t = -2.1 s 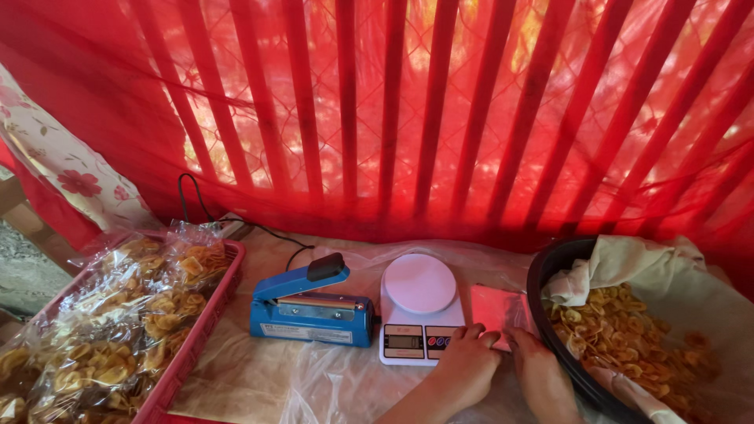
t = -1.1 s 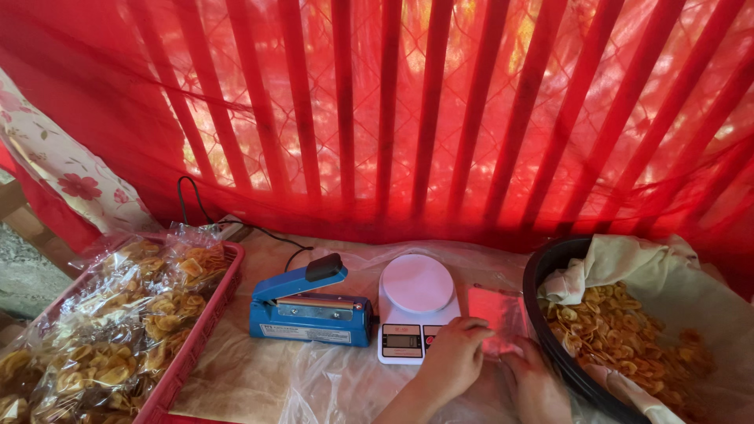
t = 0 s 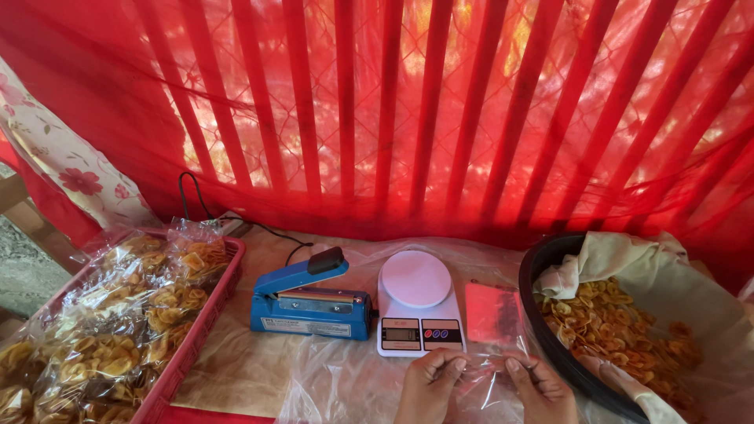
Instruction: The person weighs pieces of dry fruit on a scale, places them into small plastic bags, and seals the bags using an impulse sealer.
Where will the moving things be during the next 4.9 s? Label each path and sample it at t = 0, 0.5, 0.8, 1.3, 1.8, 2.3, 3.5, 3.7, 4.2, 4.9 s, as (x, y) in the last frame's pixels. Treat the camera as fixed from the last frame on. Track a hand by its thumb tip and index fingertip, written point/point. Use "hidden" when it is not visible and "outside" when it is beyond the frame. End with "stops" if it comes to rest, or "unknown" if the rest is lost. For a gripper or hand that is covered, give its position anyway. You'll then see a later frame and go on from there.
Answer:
small clear plastic bag: (492, 367) (490, 373) (484, 373) (481, 375) (478, 368) (482, 370) (462, 345) (468, 354) (473, 353) (507, 313)
left hand: (461, 360)/(465, 367) (458, 361)/(462, 367) (452, 353)/(451, 373) (448, 352)/(446, 372) (439, 343)/(442, 366) (452, 361)/(459, 357) (460, 339)/(455, 339) (474, 360)/(465, 348) (481, 364)/(461, 332) (489, 308)/(507, 294)
right hand: (511, 363)/(504, 356) (508, 366)/(502, 358) (504, 371)/(497, 363) (504, 371)/(497, 365) (503, 361)/(496, 357) (504, 353)/(522, 321) (479, 348)/(485, 343) (474, 344)/(477, 340) (479, 344)/(486, 331) (554, 313)/(551, 300)

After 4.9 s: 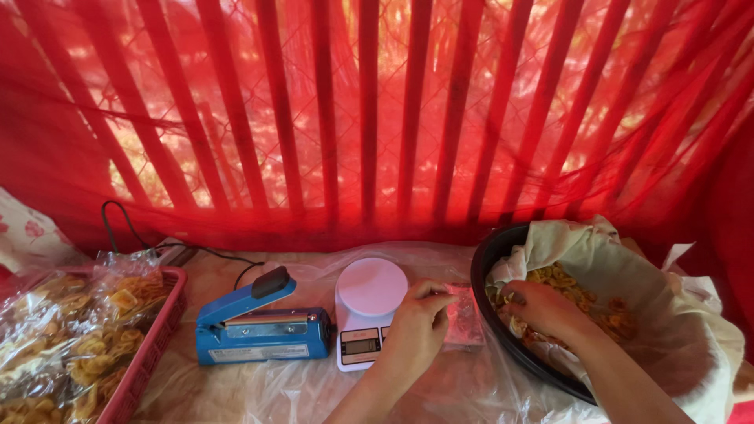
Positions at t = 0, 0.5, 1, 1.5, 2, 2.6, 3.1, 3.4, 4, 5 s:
small clear plastic bag: (459, 316) (452, 317) (448, 316) (452, 313) (466, 319) (462, 319) (452, 313) (447, 314) (418, 283) (419, 300)
handful of dried banana chips: hidden hidden hidden (581, 309) (507, 276) (464, 282) (457, 288) (460, 291) hidden hidden
left hand: (442, 315)/(457, 298) (431, 316)/(443, 299) (425, 309)/(438, 286) (434, 314)/(446, 292) (459, 311)/(470, 289) (453, 308)/(453, 283) (455, 307)/(456, 285) (460, 305)/(457, 281) (425, 285)/(422, 256) (418, 300)/(415, 273)
right hand: (506, 307)/(502, 294) (565, 297)/(561, 291) (565, 344)/(560, 319) (577, 313)/(567, 295) (519, 271)/(511, 251) (471, 280)/(463, 257) (457, 298)/(451, 280) (464, 303)/(454, 279) (580, 342)/(593, 349) (598, 335)/(594, 327)

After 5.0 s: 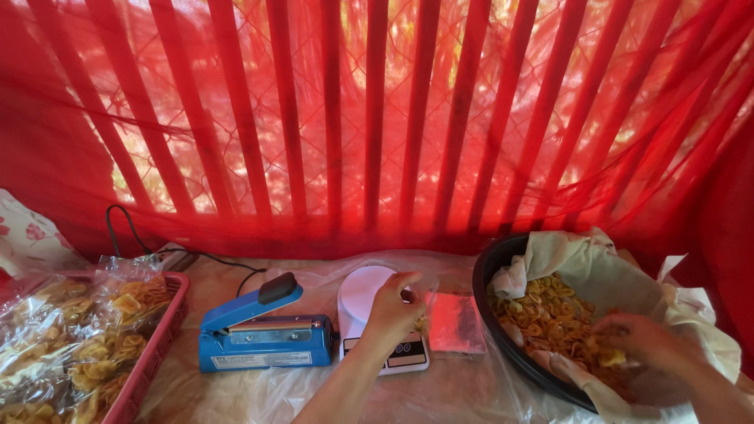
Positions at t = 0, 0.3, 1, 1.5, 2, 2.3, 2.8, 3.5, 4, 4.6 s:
small clear plastic bag: (422, 305) (433, 311) (430, 317) (438, 316) (444, 326) (445, 316) (457, 318) (451, 315) (440, 317) (423, 306)
handful of dried banana chips: (608, 350) (558, 315) (431, 280) (444, 287) (457, 296) (459, 290) (471, 285) (477, 285) (462, 288) hidden
left hand: (421, 305)/(419, 278) (430, 312)/(428, 281) (430, 309)/(437, 283) (433, 311)/(446, 286) (445, 310)/(448, 299) (447, 300)/(446, 294) (458, 301)/(458, 293) (447, 307)/(459, 296) (431, 295)/(441, 287) (414, 283)/(421, 274)
right hand: (598, 342)/(593, 334) (562, 305)/(551, 297) (447, 284)/(437, 273) (460, 290)/(452, 279) (471, 290)/(467, 288) (459, 297)/(455, 275) (469, 296)/(467, 272) (477, 300)/(465, 273) (462, 306)/(451, 275) (433, 294)/(431, 276)

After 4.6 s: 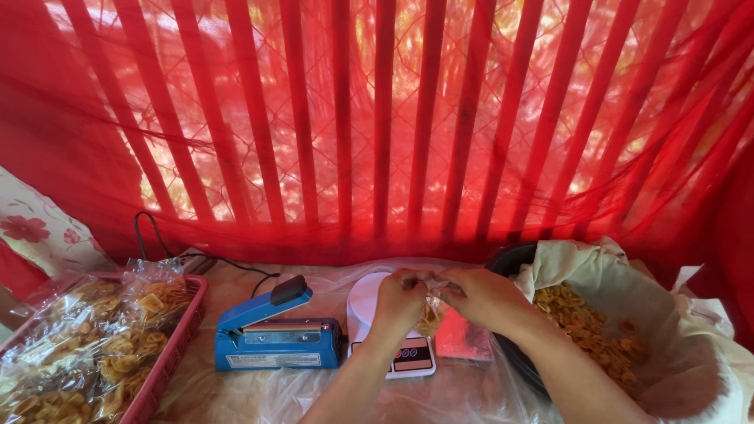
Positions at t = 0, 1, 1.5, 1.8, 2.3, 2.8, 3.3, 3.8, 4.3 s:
small clear plastic bag: (431, 309) (441, 308) (434, 308) (453, 308) (479, 325) (464, 338) (450, 329) (397, 274) (382, 297)
left hand: (423, 286)/(430, 277) (419, 292)/(425, 287) (419, 280)/(420, 269) (430, 325)/(435, 322) (424, 334)/(434, 326) (456, 339)/(458, 324) (438, 318)/(442, 307) (372, 275)/(381, 268) (363, 318)/(380, 302)
right hand: (440, 295)/(440, 278) (465, 298)/(455, 294) (456, 293)/(450, 287) (467, 290)/(463, 284) (480, 296)/(470, 289) (468, 309)/(458, 302) (459, 311)/(450, 308) (416, 276)/(408, 267) (421, 318)/(410, 311)

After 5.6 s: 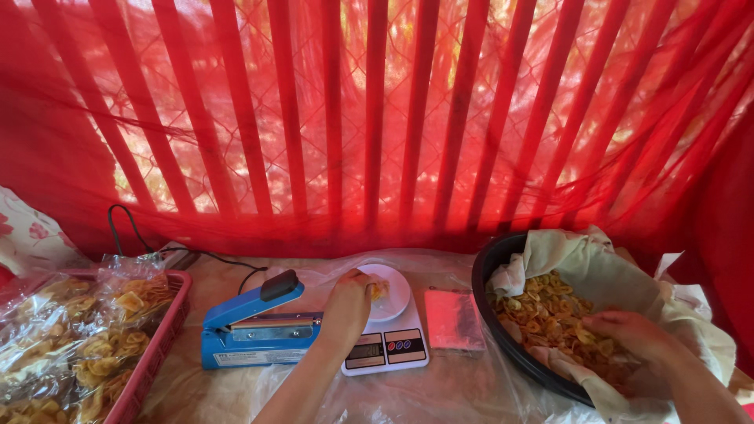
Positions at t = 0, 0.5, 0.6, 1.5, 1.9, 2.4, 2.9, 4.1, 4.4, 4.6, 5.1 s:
small clear plastic bag: (377, 291) (407, 301) (414, 309) (420, 314) (417, 315) (425, 321) (423, 319) (434, 322) (410, 292) (387, 285) (381, 294)
left hand: (370, 286)/(379, 285) (396, 287)/(405, 278) (408, 293)/(418, 285) (408, 296)/(418, 288) (408, 297)/(417, 287) (413, 303)/(421, 298) (409, 303)/(418, 295) (421, 307)/(431, 293) (392, 280)/(406, 266) (379, 280)/(391, 265) (379, 296)/(387, 291)
right hand: (586, 320)/(586, 326) (580, 316)/(568, 301) (574, 309)/(561, 294) (580, 285)/(563, 283) (585, 341)/(566, 319) (536, 299)/(532, 288) (572, 299)/(560, 283) (447, 308)/(435, 290) (443, 285)/(436, 275) (458, 283)/(454, 274) (545, 330)/(539, 311)

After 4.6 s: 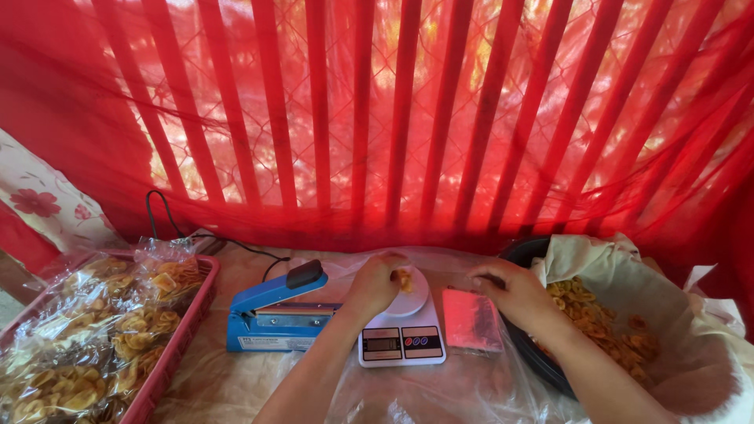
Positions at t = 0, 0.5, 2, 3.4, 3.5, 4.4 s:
small clear plastic bag: (404, 281) (398, 290) (389, 290) stops
small dried banana chip piece: hidden hidden (434, 355) (441, 388) (441, 393) hidden
left hand: (396, 275)/(409, 261) (396, 291)/(404, 287) (369, 309)/(385, 297) (367, 322)/(383, 310) (366, 322)/(381, 309) (387, 320)/(391, 295)
right hand: (475, 284)/(472, 275) (562, 337)/(555, 317) (434, 358)/(426, 350) (444, 393)/(444, 383) (449, 398)/(445, 388) (426, 323)/(403, 299)

